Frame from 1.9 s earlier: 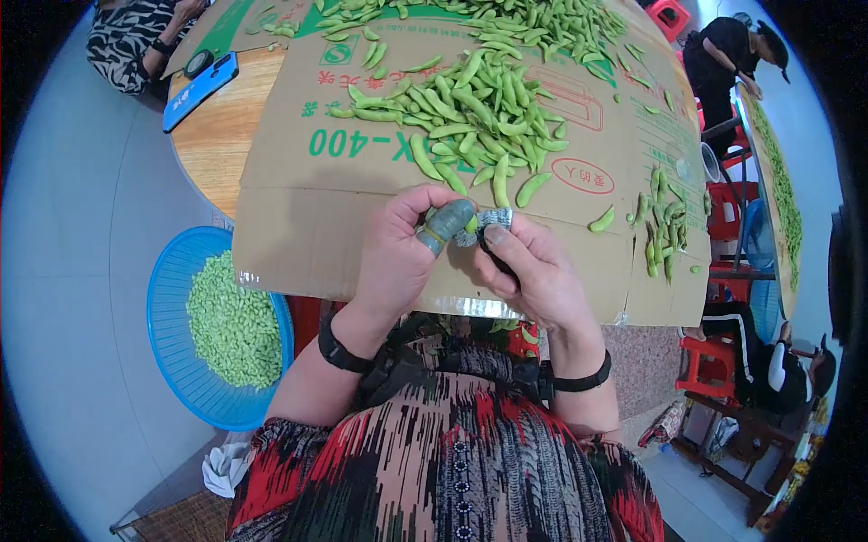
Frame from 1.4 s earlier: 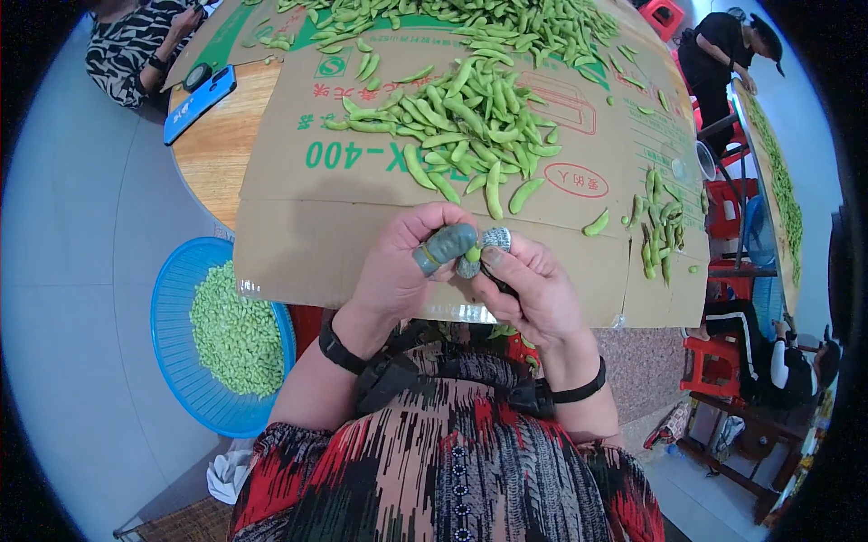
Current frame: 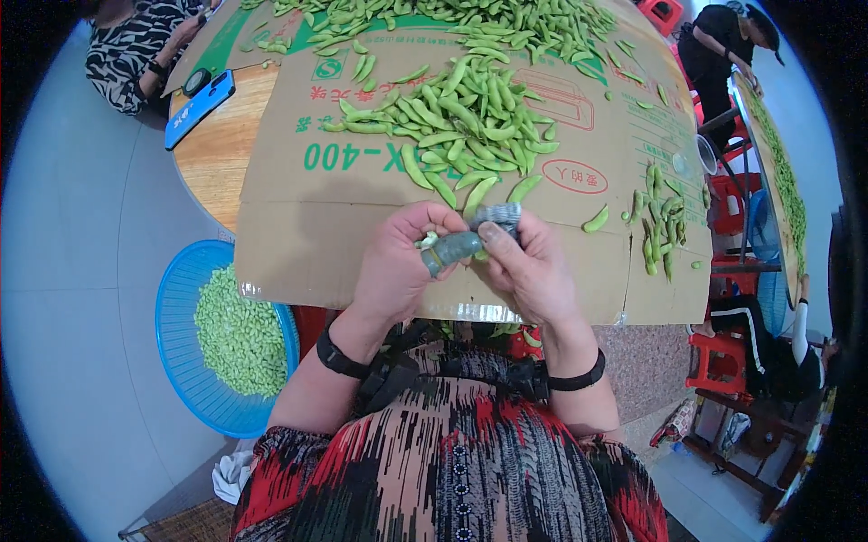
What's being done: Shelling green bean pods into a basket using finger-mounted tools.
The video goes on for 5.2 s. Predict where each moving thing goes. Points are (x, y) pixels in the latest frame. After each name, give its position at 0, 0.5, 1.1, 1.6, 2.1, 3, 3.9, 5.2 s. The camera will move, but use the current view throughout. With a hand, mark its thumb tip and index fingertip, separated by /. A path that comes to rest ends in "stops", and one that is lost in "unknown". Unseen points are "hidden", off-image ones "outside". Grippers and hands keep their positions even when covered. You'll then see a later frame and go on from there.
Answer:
green bean pod: (477, 194) (475, 192) (475, 237) (470, 200) (482, 214) (482, 357) hidden hidden
green bean pod: (522, 188) (522, 188) (522, 188) (522, 188) (522, 188) (524, 193) (470, 230) (485, 220)
handful of shelled beans: (426, 241) (431, 236) (437, 229) (449, 219) hidden hidden hidden hidden
left hand: (456, 236)/(462, 223) (436, 223)/(444, 200) (473, 232)/(475, 215) (488, 220)/(480, 200) (481, 219)/(485, 179) (307, 239)/(310, 220) (462, 216)/(472, 205) (484, 233)/(488, 217)
right hand: (486, 231)/(479, 239) (485, 221)/(503, 222) (493, 249)/(478, 265) (496, 232)/(501, 235) (512, 205)/(508, 228) (527, 209)/(535, 216) (499, 245)/(480, 252) (523, 206)/(513, 214)

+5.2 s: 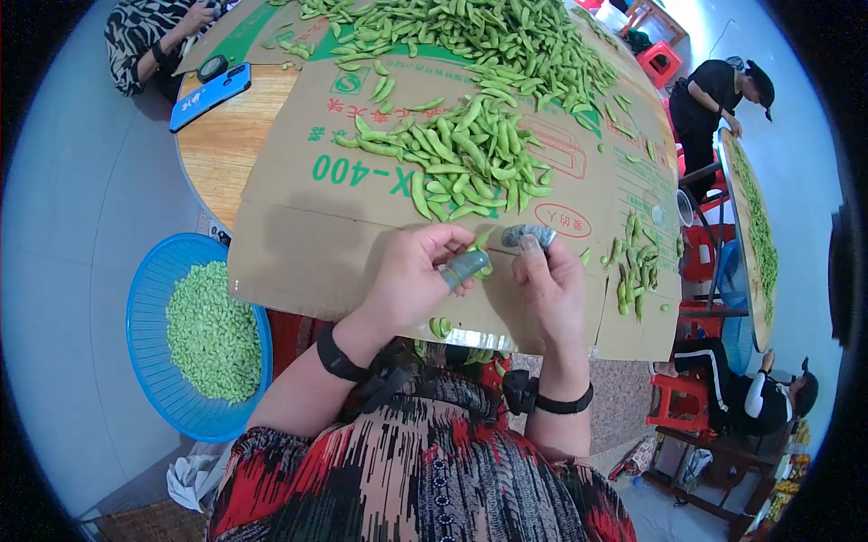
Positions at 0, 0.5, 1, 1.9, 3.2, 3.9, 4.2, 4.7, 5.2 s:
green bean pod: (481, 252) (494, 293) (496, 297) hidden hidden hidden hidden hidden hidden
green bean pod: hidden hidden hidden (464, 261) (467, 283) (460, 260) (459, 261) (464, 266) (472, 322)
green bean pod: (586, 256) (586, 256) (586, 256) (586, 256) (586, 256) (585, 256) (602, 239) stops
handful of shelled beans: hidden hidden hidden hidden hidden (430, 251) (435, 259) (442, 272) hidden
left hand: (477, 264)/(481, 250) (477, 298)/(484, 296) (469, 291)/(485, 264) (408, 245)/(420, 225) (461, 271)/(477, 266) (447, 266)/(459, 237) (444, 275)/(468, 254) (458, 278)/(459, 258) (467, 306)/(483, 302)
right hand: (516, 243)/(505, 249) (494, 288)/(497, 273) (501, 273)/(500, 282) (471, 282)/(483, 262) (481, 288)/(458, 278) (534, 252)/(528, 260) (525, 247)/(529, 240) (488, 262)/(485, 271) (487, 237)/(503, 235)

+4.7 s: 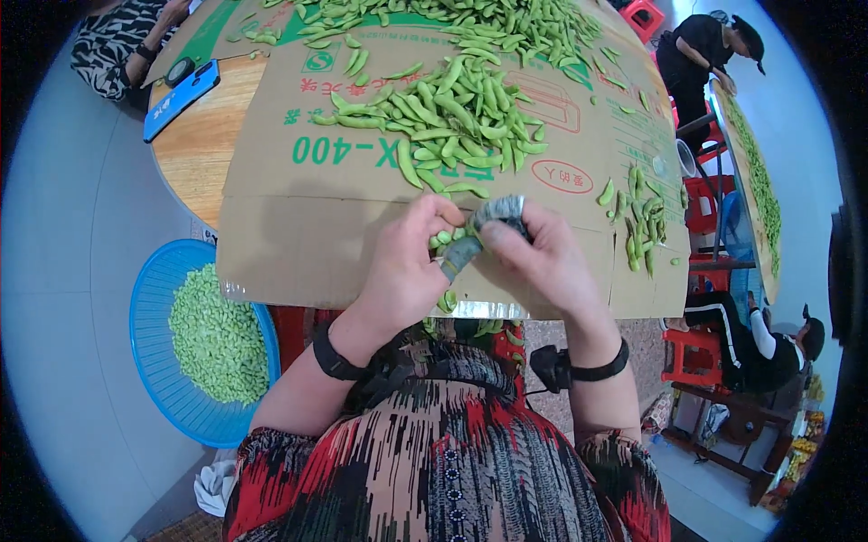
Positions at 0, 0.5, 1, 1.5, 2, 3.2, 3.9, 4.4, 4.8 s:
green bean pod: (465, 230) (480, 291) hidden hidden hidden hidden hidden hidden hidden
green bean pod: (467, 188) (472, 178) (476, 228) (476, 205) (468, 202) (475, 192) (441, 210) (425, 214) (408, 195)
handful of shelled beans: (442, 240) hidden hidden hidden (432, 211) (424, 203) (408, 219) (402, 221) (394, 206)
left hand: (460, 245)/(459, 222) (473, 273)/(490, 267) (448, 229)/(457, 218) (456, 223)/(460, 204) (469, 229)/(460, 212) (444, 223)/(452, 191) (440, 231)/(443, 220) (445, 236)/(435, 215) (424, 216)/(426, 201)
right hand: (491, 224)/(488, 234) (487, 198)/(504, 195) (481, 232)/(459, 240) (485, 230)/(471, 243) (477, 228)/(468, 236) (505, 198)/(489, 200) (461, 236)/(434, 231) (452, 242)/(443, 235) (436, 223)/(439, 223)

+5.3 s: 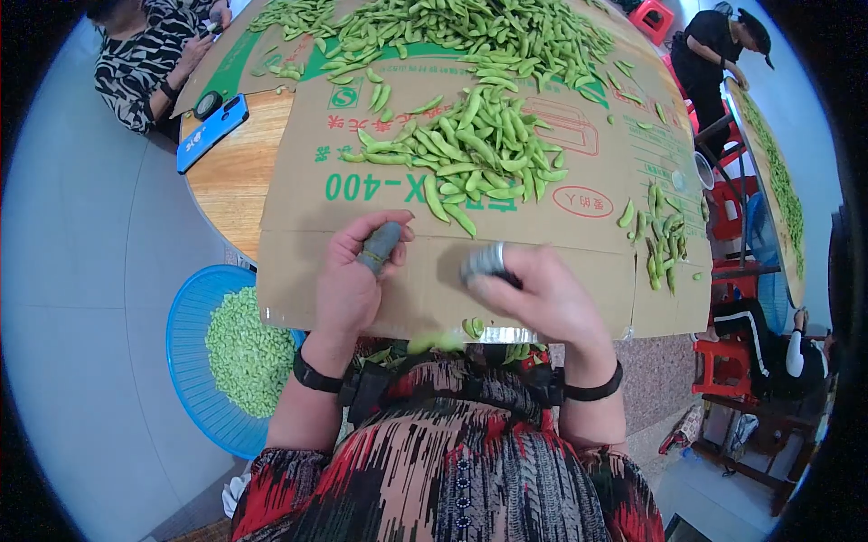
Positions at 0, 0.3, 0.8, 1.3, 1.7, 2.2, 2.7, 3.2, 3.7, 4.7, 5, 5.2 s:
green bean pod: (461, 220) (462, 234) (460, 246) (469, 266) (475, 254) (490, 267) (491, 274) (487, 283) (497, 330) hidden hidden hidden
green bean pod: hidden hidden hidden hidden hidden hidden hidden hidden (518, 192) (477, 286) (467, 246) (484, 254)
handful of shelled beans: (422, 243) (422, 243) (422, 243) hidden hidden hidden (460, 267) (444, 274) (466, 297) (452, 267) (448, 258) (449, 260)
left hand: (397, 246)/(405, 213) (446, 257)/(455, 228) (460, 242)/(460, 242) (464, 268)/(472, 262) (467, 266)/(471, 231) (476, 278)/(488, 256) (482, 275)/(493, 240) (466, 273)/(467, 251) (498, 320)/(506, 292) (474, 282)/(483, 275) (484, 269)/(482, 243) (483, 268)/(483, 241)
right hand: (479, 283)/(482, 275) (480, 243)/(494, 240) (491, 262)/(481, 285) (483, 271)/(465, 278) (493, 268)/(479, 277) (505, 258)/(512, 259) (503, 257)/(507, 265) (516, 281)/(506, 287) (521, 226)/(534, 215) (498, 283)/(477, 288) (488, 275)/(480, 285) (499, 270)/(487, 277)

